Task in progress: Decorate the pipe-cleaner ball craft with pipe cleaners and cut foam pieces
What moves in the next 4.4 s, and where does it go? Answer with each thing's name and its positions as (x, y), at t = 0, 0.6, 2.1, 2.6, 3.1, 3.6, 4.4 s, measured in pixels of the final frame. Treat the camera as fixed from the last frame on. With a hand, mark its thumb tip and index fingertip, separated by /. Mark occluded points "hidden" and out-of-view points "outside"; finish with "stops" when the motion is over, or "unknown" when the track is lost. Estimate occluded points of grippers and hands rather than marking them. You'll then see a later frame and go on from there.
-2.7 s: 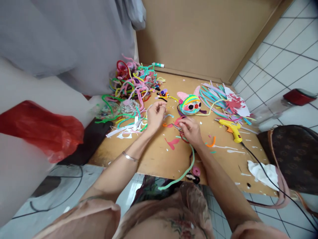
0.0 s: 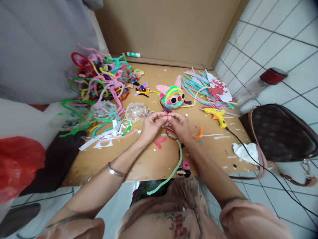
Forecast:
small red foam piece: (168, 115) (164, 117) (193, 172) (188, 162) (189, 163) (190, 165) (185, 145)
crumpled white tissue: (246, 153) (246, 153) (197, 153) (200, 154) (200, 167) (199, 157) (217, 152)
left hand: (170, 117)/(167, 116) (167, 116)/(163, 116) (190, 168)/(191, 173) (186, 160)/(191, 166) unknown
right hand: (167, 116)/(168, 118) (175, 127)/(172, 130) (206, 159)/(205, 159) (213, 151)/(214, 152) (218, 157)/(218, 156) (203, 164)/(201, 155) (222, 161)/(217, 158)

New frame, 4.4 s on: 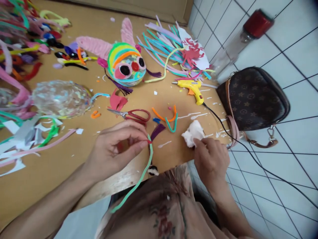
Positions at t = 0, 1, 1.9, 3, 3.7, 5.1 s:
red-handled scissors: (131, 115) (131, 115) (131, 115) (131, 115) (131, 115) (115, 103)
small red foam piece: (149, 141) (120, 108) (118, 106) (114, 99) (112, 98) (85, 90)
crumpled white tissue: (193, 134) (199, 132) (207, 130) stops
left hand: (148, 144)/(147, 144) (122, 111)/(120, 108) (117, 106)/(118, 106) (114, 98)/(115, 103) (111, 98)/(113, 102) (83, 85)/(91, 93)
right hand: (198, 144)/(193, 141) (181, 142)/(182, 135) (138, 104)/(152, 124) (110, 97)/(121, 103) (112, 93)/(122, 97) (119, 112)/(117, 93)

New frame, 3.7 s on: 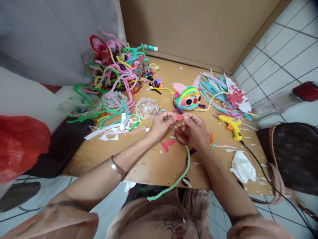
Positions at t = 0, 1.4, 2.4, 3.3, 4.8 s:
red-handled scissors: (180, 133) (184, 122) (184, 121) (183, 121) (180, 134)
small red foam piece: (179, 118) (169, 110) (172, 112) (171, 112) (183, 119)
left hand: (180, 117)/(176, 119) (171, 108)/(169, 111) (174, 110)/(172, 113) (174, 108)/(171, 112) (185, 121)/(180, 122)
right hand: (184, 116)/(183, 118) (184, 127)/(182, 115) (183, 128)/(181, 117) (182, 126)/(180, 116) (184, 120)/(185, 121)

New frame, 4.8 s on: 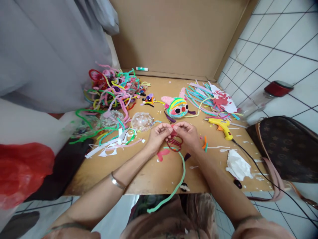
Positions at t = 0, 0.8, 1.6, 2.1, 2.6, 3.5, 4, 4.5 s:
small red foam piece: (173, 126) (185, 120) (190, 105) (190, 108) (188, 110) (183, 115) stops
left hand: (174, 128)/(171, 130) (174, 129)/(170, 127) (175, 124)/(173, 115) (167, 120)/(161, 112) (183, 117)/(179, 106) (180, 117)/(180, 113) stops
right hand: (173, 127)/(175, 128) (185, 119)/(187, 121) (192, 104)/(193, 104) (192, 107)/(193, 109) (191, 110)/(192, 111) (185, 114)/(184, 115) stops

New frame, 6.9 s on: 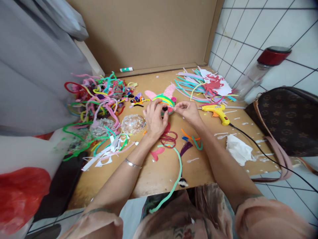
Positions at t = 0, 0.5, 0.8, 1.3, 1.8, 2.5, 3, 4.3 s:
small red foam piece: (171, 110) (171, 109) (172, 104) (160, 115) (158, 116) (158, 118) (157, 118) (159, 121)
left hand: (168, 111)/(166, 108) (170, 111)/(168, 107) (170, 110)/(167, 105) (161, 117)/(163, 113) (157, 117)/(157, 117) (158, 119)/(158, 119) (158, 119)/(157, 119) (163, 124)/(159, 120)
right hand: (173, 108)/(175, 109) (174, 111)/(174, 112) (175, 107)/(175, 108) (162, 119)/(161, 122) (163, 118)/(162, 119) (161, 118)/(160, 117) (159, 120)/(160, 117) (159, 122)/(161, 124)

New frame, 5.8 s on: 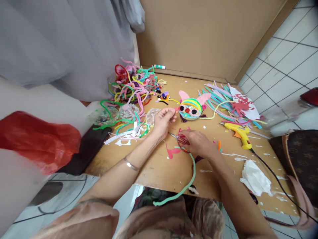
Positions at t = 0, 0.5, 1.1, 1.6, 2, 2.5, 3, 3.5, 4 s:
red-handled scissors: (181, 139) (186, 127) (189, 125) (189, 126) stops
left hand: (177, 108)/(173, 112) (174, 106)/(170, 111) (181, 112)/(177, 115) (181, 112)/(178, 116) (181, 112)/(178, 116) (181, 112)/(178, 117) (182, 112)/(179, 117) (181, 113)/(179, 116) (181, 113)/(177, 113)
right hand: (184, 144)/(180, 139) (188, 133)/(184, 121) (183, 126)/(183, 121) (184, 126)/(182, 120) (184, 126)/(182, 120) (184, 126)/(182, 120) (184, 127)/(182, 122) (185, 130)/(183, 122) (185, 130)/(182, 123)

